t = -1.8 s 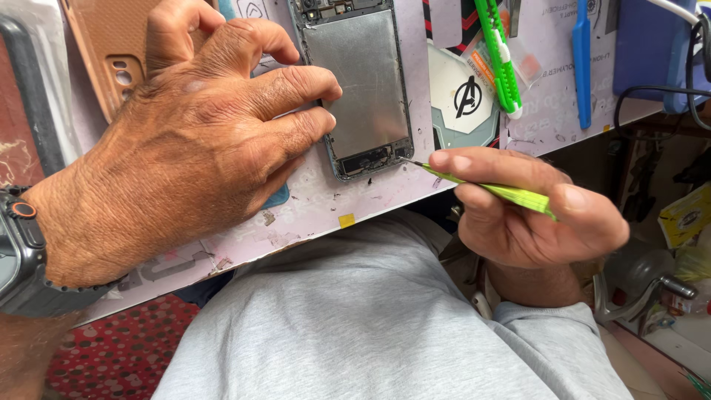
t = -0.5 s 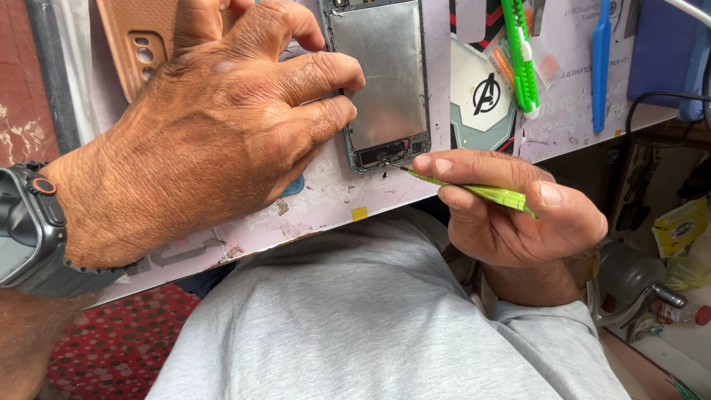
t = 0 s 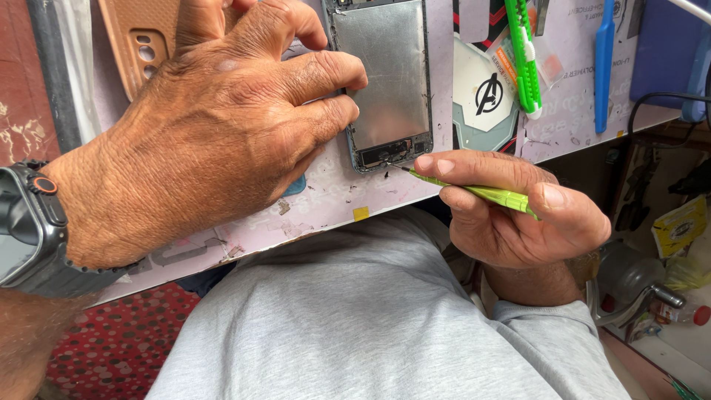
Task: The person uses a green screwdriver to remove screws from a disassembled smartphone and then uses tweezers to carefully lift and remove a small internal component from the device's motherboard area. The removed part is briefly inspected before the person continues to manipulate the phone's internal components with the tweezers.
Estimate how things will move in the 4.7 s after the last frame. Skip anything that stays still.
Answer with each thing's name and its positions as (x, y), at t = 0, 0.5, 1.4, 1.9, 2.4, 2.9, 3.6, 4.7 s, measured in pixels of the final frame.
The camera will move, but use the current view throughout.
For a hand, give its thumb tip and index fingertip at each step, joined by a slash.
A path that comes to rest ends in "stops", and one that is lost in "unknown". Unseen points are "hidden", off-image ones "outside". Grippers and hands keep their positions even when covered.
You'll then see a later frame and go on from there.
lime-green screwdriver: (473, 190) (467, 189) (440, 178) (438, 174) (436, 170) (436, 166) hidden outside
left hand: (312, 138)/(340, 111) (311, 142)/(341, 110) (329, 129)/(342, 108) (323, 125)/(353, 102) (329, 117)/(359, 104) (326, 118)/(356, 97) (327, 110)/(357, 90) outside
right hand: (458, 192)/(546, 181) (450, 194)/(532, 187) (431, 204)/(470, 176) (451, 201)/(464, 180) (432, 181)/(462, 161) (429, 174)/(455, 145) (437, 163)/(448, 148) unknown

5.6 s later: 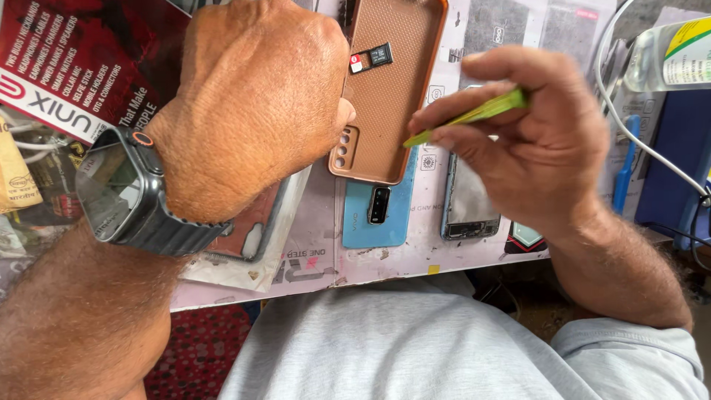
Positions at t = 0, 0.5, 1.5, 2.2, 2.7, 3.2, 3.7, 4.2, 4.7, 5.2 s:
lime-green screwdriver: (471, 116) (441, 142) (571, 160) (372, 234) (366, 225) (513, 156) (514, 88) (502, 81) (496, 106) (490, 107)
small black camera lens cover: (379, 204) (379, 204) (379, 204) (367, 225) (414, 195) (473, 158) (459, 99) (454, 97) (463, 103) (458, 107)
left hand: (341, 101)/(308, 71) (351, 104)/(315, 69) (359, 96)/(316, 67) (377, 73)/(345, 64) (384, 60)/(353, 54) (391, 119)/(387, 98) (400, 139)/(412, 117) (397, 129)/(410, 103) (391, 52)/(384, 57) (377, 74)/(366, 79)
right hand: (434, 122)/(464, 61) (412, 156)/(426, 100) (529, 174)/(551, 126) (397, 226)/(380, 206) (396, 230)/(377, 207) (462, 176)/(468, 145) (463, 101)/(480, 76) (458, 95)/(473, 79) (458, 113)/(463, 78) (449, 129)/(458, 71)

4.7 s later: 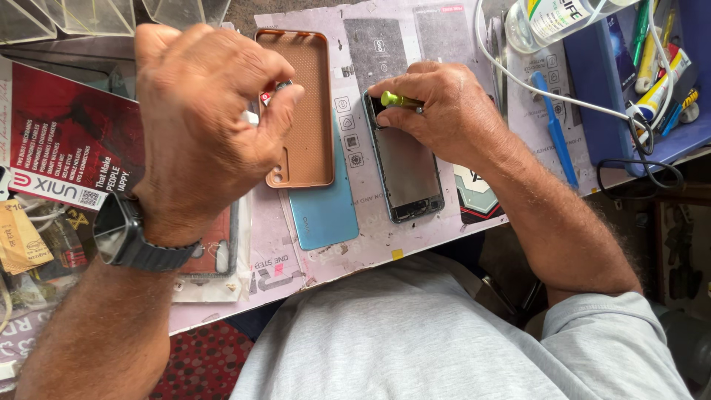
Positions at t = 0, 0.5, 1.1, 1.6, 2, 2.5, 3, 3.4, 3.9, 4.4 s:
lime-green screwdriver: (404, 102) (398, 104) (367, 72) (415, 147) (417, 169) (409, 204) (387, 197) (365, 210) stops
small black camera lens cover: (378, 109) (373, 113) (367, 100) (365, 180) (359, 196) (349, 216) (341, 223) (314, 239) (314, 227) (311, 228)
left hand: (290, 91)/(283, 95) (288, 108)/(279, 112) (310, 120)/(310, 109) (350, 173)/(355, 167) (348, 189)/(349, 196) (331, 206)/(328, 222) (307, 268)/(295, 274) (297, 232)/(306, 236) (304, 231)/(308, 236) (306, 237)/(310, 231)
right hand: (380, 118)/(373, 93) (377, 131)/(364, 90) (365, 122)/(367, 82) (376, 179)/(368, 149) (367, 197)/(367, 174) (358, 219)/(366, 195) (355, 221)/(351, 203) (331, 236)/(325, 217) (325, 234)/(319, 216) (321, 231)/(316, 217)

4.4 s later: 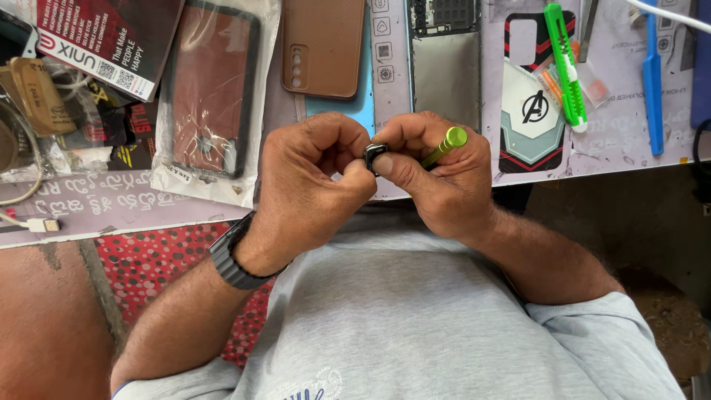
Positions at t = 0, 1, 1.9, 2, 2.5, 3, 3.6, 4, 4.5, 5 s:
lime-green screwdriver: (441, 150) (445, 146) (435, 155) (431, 152) (439, 140) (442, 146) (404, 174) (384, 171) (396, 188) (427, 240)
small black camera lens cover: (373, 157) (377, 159) (368, 174) (368, 171) (373, 163) (361, 173) (362, 166) (353, 156) (361, 169) (331, 156)
left hand: (363, 165)/(371, 160) (364, 177)/(367, 163) (348, 164)/(354, 170) (351, 166)/(352, 173) (355, 187)/(362, 163) (348, 163)/(357, 165) (355, 159)/(353, 162) (349, 154)/(347, 159) (349, 166)/(353, 173) (314, 153)/(322, 157)
right hand: (382, 161)/(380, 143) (385, 161)/(385, 140) (379, 172)/(378, 155) (378, 171)/(376, 153) (382, 161)/(381, 143) (394, 165)/(378, 161) (375, 155)/(389, 155) (356, 157)/(381, 153) (379, 155)/(392, 156) (392, 215)/(410, 221)

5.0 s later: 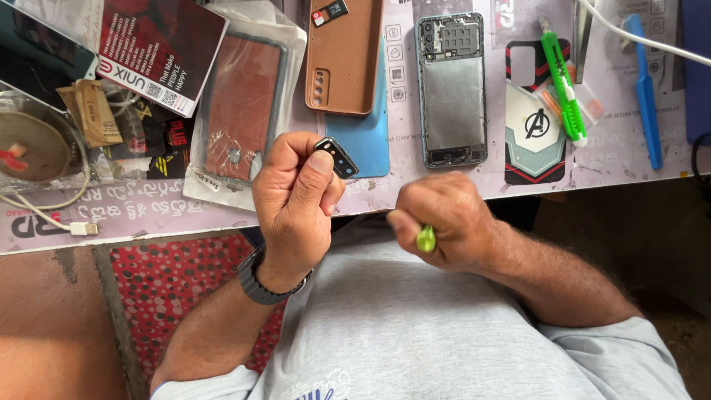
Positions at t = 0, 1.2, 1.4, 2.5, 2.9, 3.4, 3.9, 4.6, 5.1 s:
lime-green screwdriver: (427, 238) (450, 141) (451, 143) (430, 185) (454, 153) (439, 175) (435, 184) (431, 179) (449, 166)
small black camera lens cover: (337, 158) (376, 162) (378, 162) (369, 170) (383, 169) (372, 181) (370, 175) (370, 176) (379, 164)
left hand: (320, 154)/(328, 159) (353, 166)/(367, 161) (361, 171)/(366, 166) (353, 170)/(354, 175) (352, 176)/(348, 193) (354, 183)/(351, 187) (353, 176)/(352, 178) (352, 176)/(349, 182) (370, 175)/(371, 163)
right hand: (393, 215)/(411, 220) (398, 165)/(382, 136) (395, 167)/(380, 135) (376, 178)/(384, 156) (398, 172)/(394, 147) (384, 186)/(380, 162) (377, 181)/(383, 157) (378, 180)/(378, 166) (390, 163)/(387, 140)

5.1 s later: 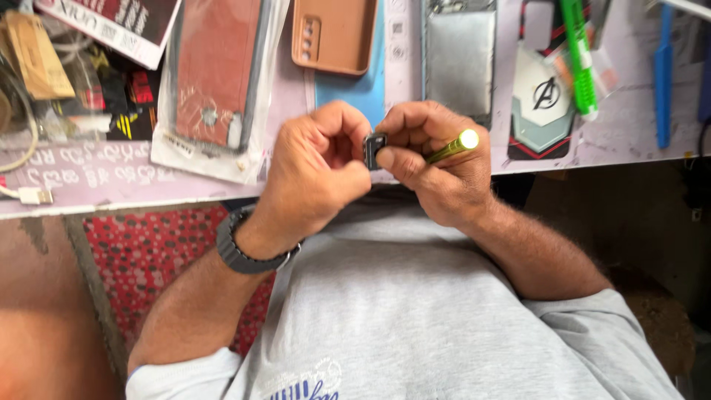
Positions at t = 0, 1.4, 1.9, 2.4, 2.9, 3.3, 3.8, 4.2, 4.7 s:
lime-green screwdriver: (449, 151) outside outside (412, 162) (429, 106) (536, 43) (554, 51) (501, 44) (501, 44)
small black camera lens cover: (374, 150) (439, 7) (446, 7) (396, 137) (387, 160) stops
left hand: (366, 160)/(367, 148) (406, 98)/(398, 76) (404, 102)/(396, 86) (357, 87)/(346, 53) (312, 205)/(298, 205) (341, 197)/(317, 200) (375, 132)/(368, 102) (395, 150)/(400, 121) (402, 164)/(414, 104)
right hand: (387, 148)/(384, 123) outside (456, 1)/outside (411, 156)/(408, 135) (412, 128)/(419, 109) (524, 70)/(535, 68) (542, 39)/(577, 42) (528, 18)/(540, 21) (445, 131)/(494, 69)

